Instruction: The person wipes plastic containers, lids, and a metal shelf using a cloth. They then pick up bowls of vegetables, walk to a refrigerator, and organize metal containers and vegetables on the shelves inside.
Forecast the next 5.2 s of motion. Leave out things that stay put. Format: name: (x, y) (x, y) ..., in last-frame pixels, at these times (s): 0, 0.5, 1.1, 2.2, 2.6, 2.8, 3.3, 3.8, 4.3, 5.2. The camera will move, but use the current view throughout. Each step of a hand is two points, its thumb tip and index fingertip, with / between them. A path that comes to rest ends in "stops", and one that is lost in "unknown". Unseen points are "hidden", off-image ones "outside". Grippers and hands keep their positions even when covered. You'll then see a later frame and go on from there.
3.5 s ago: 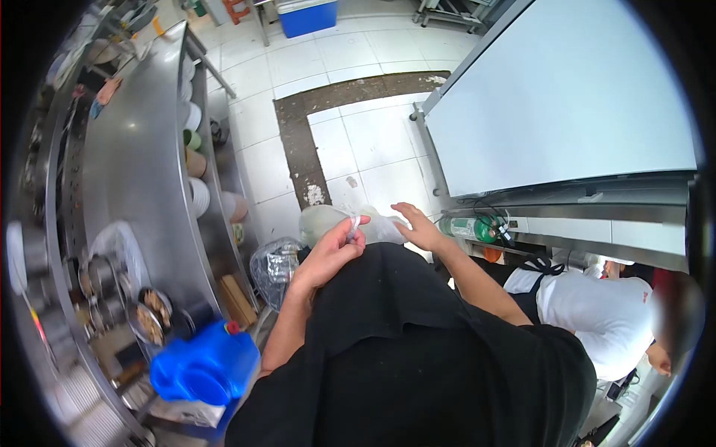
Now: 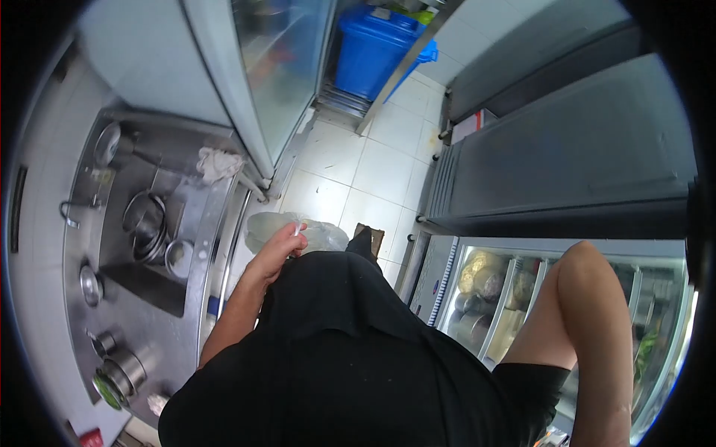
translucent plastic bag of vegetables: (298, 232) (345, 161) (397, 104) (389, 77) (418, 89) (423, 102) (427, 123) (449, 95) (421, 115) (421, 124)
left hand: (304, 235)/(311, 227) (351, 164)/(351, 160) (395, 102)/(391, 103) (409, 56)/(401, 53) (423, 81)/(411, 77) (434, 95)/(418, 89) (458, 90)/(440, 77) (450, 103)/(433, 90) (440, 114)/(418, 102) (420, 149)/(418, 150)

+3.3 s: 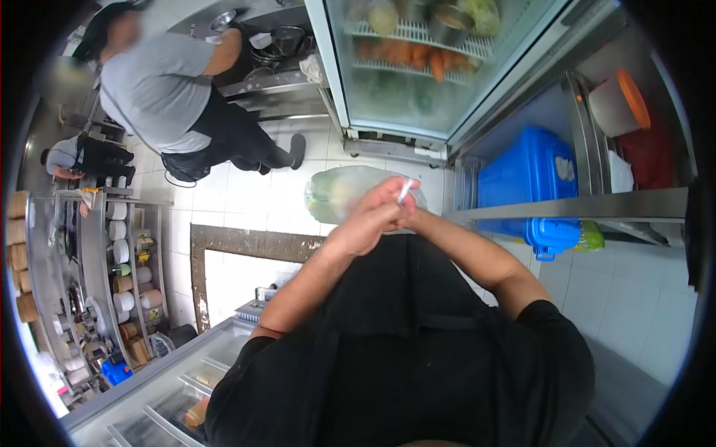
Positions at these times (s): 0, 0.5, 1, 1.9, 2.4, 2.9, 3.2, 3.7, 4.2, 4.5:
translucent plastic bag of vegetables: (349, 193) (383, 197) (385, 202) (371, 204) (396, 186) (407, 202) (403, 206) (387, 213) (370, 218) (374, 213)
left hand: (398, 209)/(416, 184) (360, 194)/(382, 174) (330, 179)/(352, 160) (322, 199)/(324, 200) (386, 184)/(381, 187) (375, 198)/(372, 207) (383, 208)/(385, 206) (383, 213)/(375, 207) (378, 198)/(378, 201) (365, 201)/(367, 211)
right hand: (358, 222)/(352, 210) (430, 196)/(433, 180) (455, 192)/(457, 191) (423, 178)/(417, 185) (406, 191)/(393, 193) (397, 218)/(385, 208) (395, 220)/(390, 222) (394, 202)/(388, 204) (391, 205)/(388, 204) (447, 133)/(450, 114)

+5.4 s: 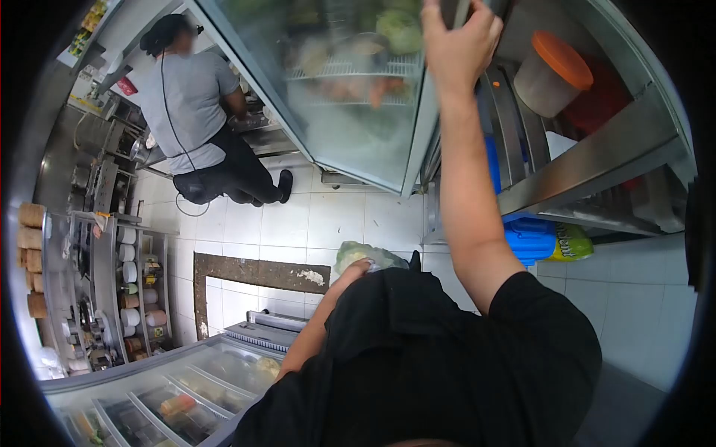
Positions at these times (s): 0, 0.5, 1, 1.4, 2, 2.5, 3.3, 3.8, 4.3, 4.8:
translucent plastic bag of vegetables: (369, 258) (375, 226) (383, 183) (377, 145) (392, 126) (376, 124) hidden hidden (391, 138) (391, 138)
glass refrigerator door: (336, 73) (174, 102) (208, 197) (208, 197) (208, 197) (208, 197) (208, 197) (208, 197) (173, 179) (207, 93)
left hand: (369, 260)/(371, 265) (375, 227)/(379, 231) (358, 161)/(363, 164) (338, 135)/(343, 138) (361, 121)/(364, 119) (368, 96)/(371, 94) (374, 178)/(380, 181) (351, 215)/(353, 219) (332, 273)/(332, 277) (329, 300)/(328, 300)
right hand: (424, 3)/(474, 0) (321, 264)/(298, 269) (414, 190)/(407, 200) (404, 159)/(387, 161) (409, 132)/(398, 131) (388, 97)/(387, 96) (365, 100)/(367, 93) (364, 103)/(366, 97) (325, 234)/(323, 228) (402, 247)/(409, 245)

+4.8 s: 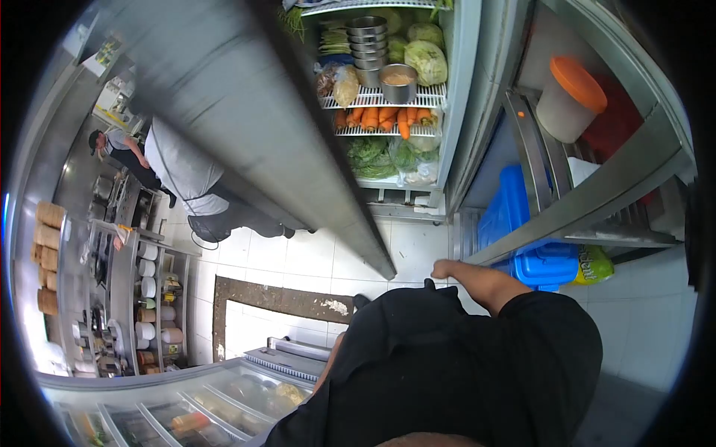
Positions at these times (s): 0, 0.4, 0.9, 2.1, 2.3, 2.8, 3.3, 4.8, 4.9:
glass refrigerator door: (241, 117) (369, 64) (369, 64) hidden hidden hidden hidden hidden hidden
left hand: (356, 329)/(354, 329) (320, 332)/(323, 335) (262, 340)/(270, 343) (68, 338)/(68, 335) (76, 342)/(78, 343) (204, 376)/(209, 376) (201, 391)/(204, 389) outside outside
right hand: (430, 277)/(437, 275) (371, 285)/(378, 282) (309, 277)/(313, 271) (167, 337)/(172, 336) (179, 324)/(182, 322) (153, 333)/(154, 332) (170, 378)/(173, 376) (181, 446)/(181, 443) outside/(182, 444)

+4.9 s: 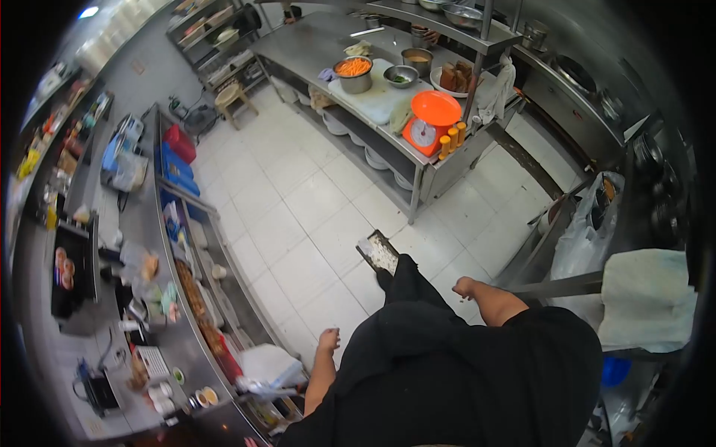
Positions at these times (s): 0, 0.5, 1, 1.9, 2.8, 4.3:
steel container of carrot sticks: (354, 74) (354, 74) (356, 72) (363, 85) (373, 167) (537, 424)
steel bowl with bok choy: (401, 77) (401, 77) (401, 77) (389, 85) (371, 188) (550, 423)
left hand: (339, 329)/(339, 331) (293, 263)/(294, 268) (261, 212)/(263, 217) (342, 72)/(347, 70) (357, 134)/(372, 139) (560, 415)/(559, 415)
right hand: (452, 289)/(458, 294) (357, 162)/(362, 165) (364, 64)/(364, 73) (384, 94)/(393, 101) (352, 196)/(361, 203) outside

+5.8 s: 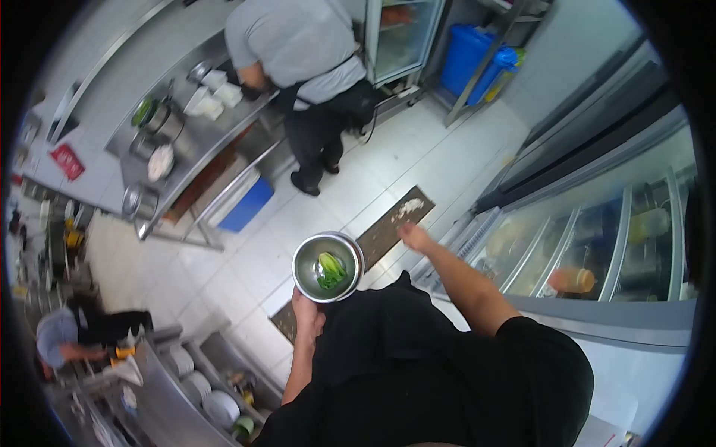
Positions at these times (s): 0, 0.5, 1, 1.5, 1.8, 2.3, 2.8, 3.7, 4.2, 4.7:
glass refrigerator door: (401, 34) (401, 34) (401, 34) (401, 34) outside outside outside (390, 0) (380, 2) (380, 2)
steel container of carrot sticks: (339, 257) (400, 148) (449, 77) (464, 43) (468, 35) (496, 49) (503, 51) (447, 35) (427, 30) (427, 27)
steel bowl with bok choy: (327, 268) (389, 148) (440, 78) (461, 44) (468, 36) (493, 48) (502, 51) (444, 36) (427, 32) (424, 30)
left hand: (311, 280)/(310, 273) (371, 143)/(373, 142) (427, 71)/(428, 74) (450, 41)/(449, 43) (459, 34)/(457, 35) (486, 46)/(484, 47) (496, 46)/(493, 49) (444, 39)/(440, 42) (425, 33)/(421, 34) (422, 31)/(419, 32)
right hand: (398, 234)/(403, 237) (438, 255)/(440, 264) (475, 79)/(474, 84) outside outside outside outside (503, 2)/outside outside outside

